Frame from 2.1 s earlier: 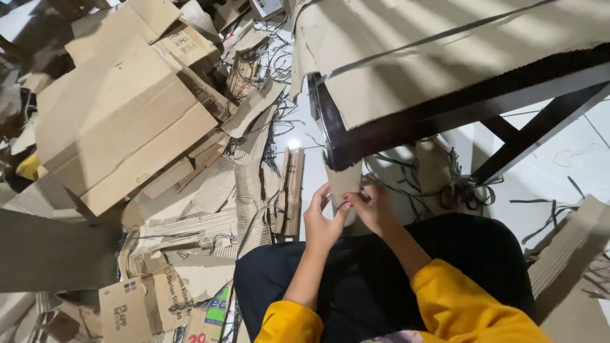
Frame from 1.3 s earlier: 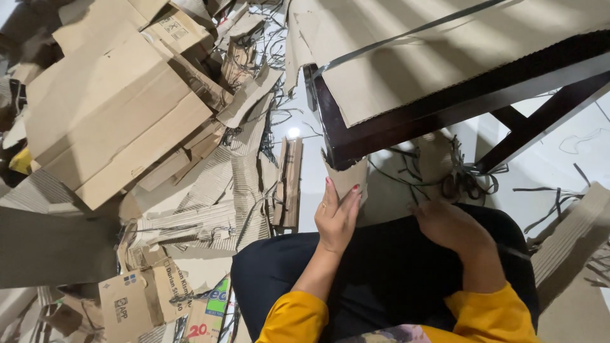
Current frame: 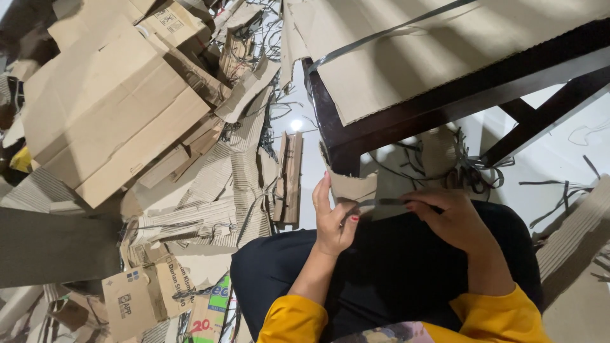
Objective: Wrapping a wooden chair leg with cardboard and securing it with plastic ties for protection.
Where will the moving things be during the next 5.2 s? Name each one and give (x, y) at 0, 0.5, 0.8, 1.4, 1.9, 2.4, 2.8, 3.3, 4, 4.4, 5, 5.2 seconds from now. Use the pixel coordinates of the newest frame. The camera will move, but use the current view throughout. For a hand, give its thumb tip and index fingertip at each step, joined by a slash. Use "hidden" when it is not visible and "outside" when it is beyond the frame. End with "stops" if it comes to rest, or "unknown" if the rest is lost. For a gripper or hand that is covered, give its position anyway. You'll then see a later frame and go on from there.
small cardboard sleeve: (351, 188) (350, 189) (347, 191) (348, 188) (348, 187) (348, 186) (346, 180) (344, 178) (341, 179) (347, 179) (343, 178) (340, 178)
black plastic tie: (381, 202) (359, 221) (352, 214) (352, 211) (347, 210) (360, 205) (413, 154) (375, 159) (372, 158) (374, 157) (337, 196) (341, 186)
left hand: (358, 218)/(357, 211) (369, 216)/(368, 206) (366, 213)/(366, 208) (363, 206)/(357, 205) (358, 207)/(353, 209) (359, 207)/(357, 200) (357, 193)/(362, 184) (364, 185)/(368, 187) (364, 177)/(321, 190) (366, 182)/(312, 153) (342, 201)/(327, 175) (326, 191)/(328, 186)
right hand: (415, 203)/(405, 198) (378, 219)/(376, 234) (376, 214)/(370, 226) (368, 211)/(368, 206) (363, 216)/(364, 207) (393, 208)/(388, 204) (444, 176)/(447, 173) (389, 162)/(387, 161) (386, 156)/(398, 159) (382, 158)/(394, 157) (336, 187)/(363, 183) (333, 185)/(362, 182)

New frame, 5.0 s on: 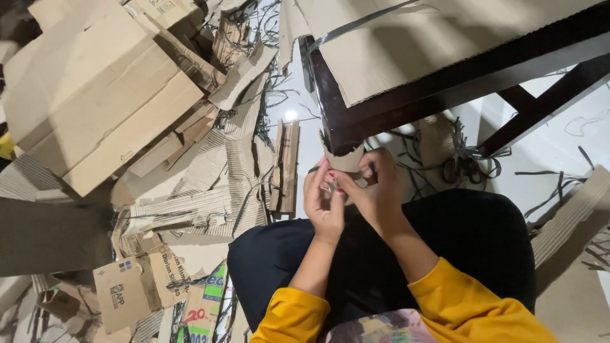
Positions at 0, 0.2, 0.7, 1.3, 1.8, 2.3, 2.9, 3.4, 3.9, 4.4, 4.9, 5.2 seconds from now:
black plastic tie: (335, 183) (341, 173) (338, 185) (343, 180) (345, 185) (364, 175) (331, 198) (337, 192) (337, 181) (344, 173) (350, 175) (341, 175)
left hand: (341, 188)/(326, 161) (325, 177)/(327, 172) (335, 185)/(347, 203) (338, 178)/(341, 180) (338, 175)/(342, 182) (355, 176)/(360, 178) (345, 171)/(354, 182) (336, 170)/(347, 180) (342, 168)/(346, 173) (319, 176)/(321, 179) (351, 185)/(353, 178) (347, 185)/(347, 182)
right hand: (335, 174)/(362, 169) (332, 171)/(362, 169) (341, 188)/(335, 175) (349, 186)/(347, 181) (364, 190)/(364, 186) (346, 196)/(332, 194) (358, 184)/(354, 180) (364, 175)/(356, 176) (363, 172)/(354, 175) (367, 167)/(349, 166) (359, 178)/(357, 183) (358, 180)/(352, 175)

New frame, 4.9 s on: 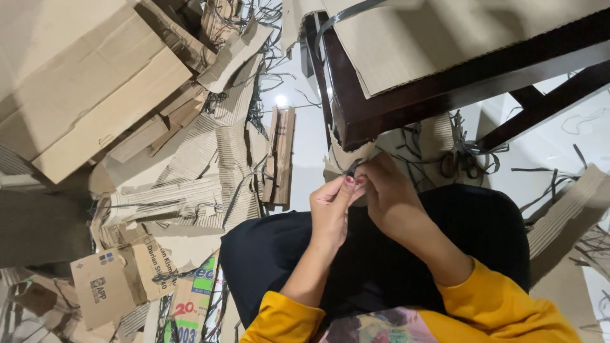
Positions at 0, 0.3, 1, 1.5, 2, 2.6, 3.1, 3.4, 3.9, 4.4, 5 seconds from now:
black plastic tie: (352, 170) (343, 170) (325, 184) (317, 177) (319, 169) (347, 162) (332, 161) (334, 161) (339, 161) (335, 158) (333, 158)
left hand: (352, 180)/(353, 172) (348, 179)/(349, 177) (332, 181)/(327, 186) (316, 177)/(323, 185) (317, 167)/(314, 164) (353, 162)/(343, 163) (342, 165)/(342, 170) (338, 162)/(343, 172) (339, 158)/(341, 163) (339, 157)/(334, 154) (338, 169)/(318, 146)
right hand: (363, 174)/(360, 179) (362, 175)/(356, 171) (325, 197)/(333, 193) (341, 195)/(346, 202) (364, 172)/(363, 175) (356, 184)/(348, 186) (342, 166)/(341, 166) (343, 165)/(339, 159) (361, 159)/(353, 161) (350, 164)/(343, 164) (359, 158)/(342, 160)

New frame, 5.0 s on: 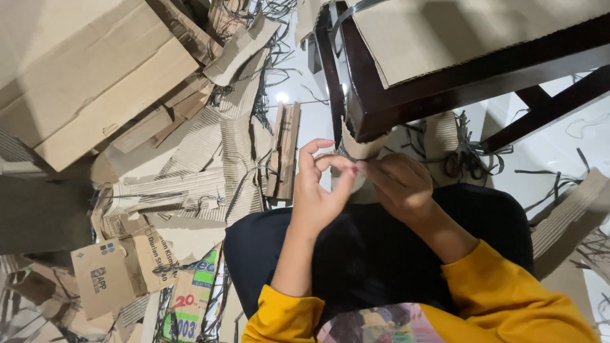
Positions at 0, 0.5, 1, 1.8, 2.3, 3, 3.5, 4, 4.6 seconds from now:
black plastic tie: (351, 159) (354, 162) (349, 166) (349, 168) (357, 164) (345, 172) stops
black plastic tie: hidden hidden hidden hidden hidden hidden (401, 157) (394, 152) (380, 158)
left hand: (352, 171)/(333, 147) (349, 165)/(334, 165) (347, 174)/(324, 154) (342, 171)/(318, 189) (344, 159)/(322, 186) (347, 229)/(336, 222) (355, 243)/(350, 232) (358, 230)/(350, 223) (331, 232)/(323, 225)
right hand: (375, 160)/(358, 162) (378, 156)/(358, 161) (360, 165)/(355, 171) (360, 167)/(357, 164) (375, 165)/(370, 162) (339, 182)/(348, 177) (404, 195)/(411, 195) (386, 173)/(384, 174) (411, 180)/(404, 180)

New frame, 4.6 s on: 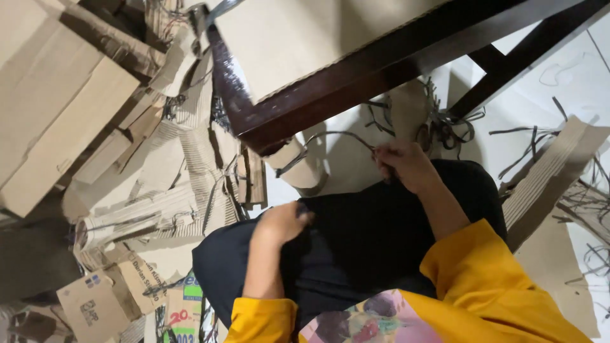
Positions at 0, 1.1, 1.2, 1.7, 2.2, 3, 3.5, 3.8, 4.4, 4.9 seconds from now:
black plastic tie: (345, 134) (330, 133) (330, 133) (308, 180) (294, 190) (316, 184) (314, 196) (312, 197) (307, 203) (316, 180)
left hand: (308, 217)/(301, 211) (269, 157)/(270, 151) (270, 168)/(275, 162) (278, 200)/(282, 197) (286, 204)/(291, 205) (306, 203)/(306, 209) (312, 193)/(316, 186) (317, 197)/(314, 180) (315, 183)/(323, 174) (304, 184)/(318, 175)
right hand: (379, 152)/(373, 153) (335, 137)/(331, 128) (331, 135)/(326, 130) (290, 193)/(310, 149) (285, 169)/(314, 147) (325, 175)/(327, 162) (319, 202)/(327, 198) (316, 204)/(315, 196) (307, 204)/(309, 202) (317, 183)/(319, 171)

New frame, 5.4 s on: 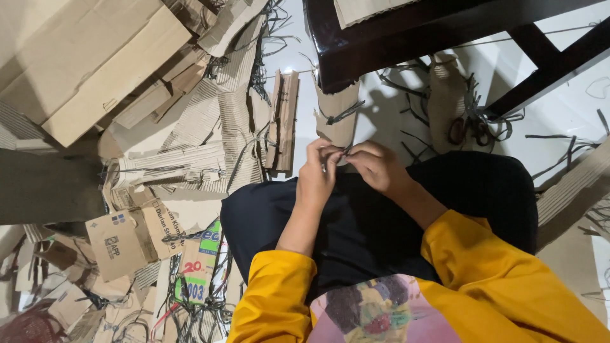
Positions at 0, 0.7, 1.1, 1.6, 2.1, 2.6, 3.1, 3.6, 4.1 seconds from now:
black plastic tie: (345, 152) (333, 154) (335, 154) (329, 154) (331, 149) (337, 144) (352, 144) (360, 142) (348, 147)
left hand: (338, 154)/(328, 144) (326, 147)/(316, 134) (339, 157)/(336, 159) (307, 154)/(316, 154) (328, 160)/(320, 148) (328, 156)/(333, 157) (353, 156)/(357, 162) (348, 155)/(356, 145) (341, 149)/(351, 150)
right hand: (350, 160)/(348, 159) (337, 155)/(338, 152) (344, 159)/(341, 162) (355, 144)/(355, 143) (354, 128)/(356, 131) (349, 132)/(353, 134) (354, 137)/(355, 137) (361, 152)/(365, 148) (357, 158)/(349, 147)

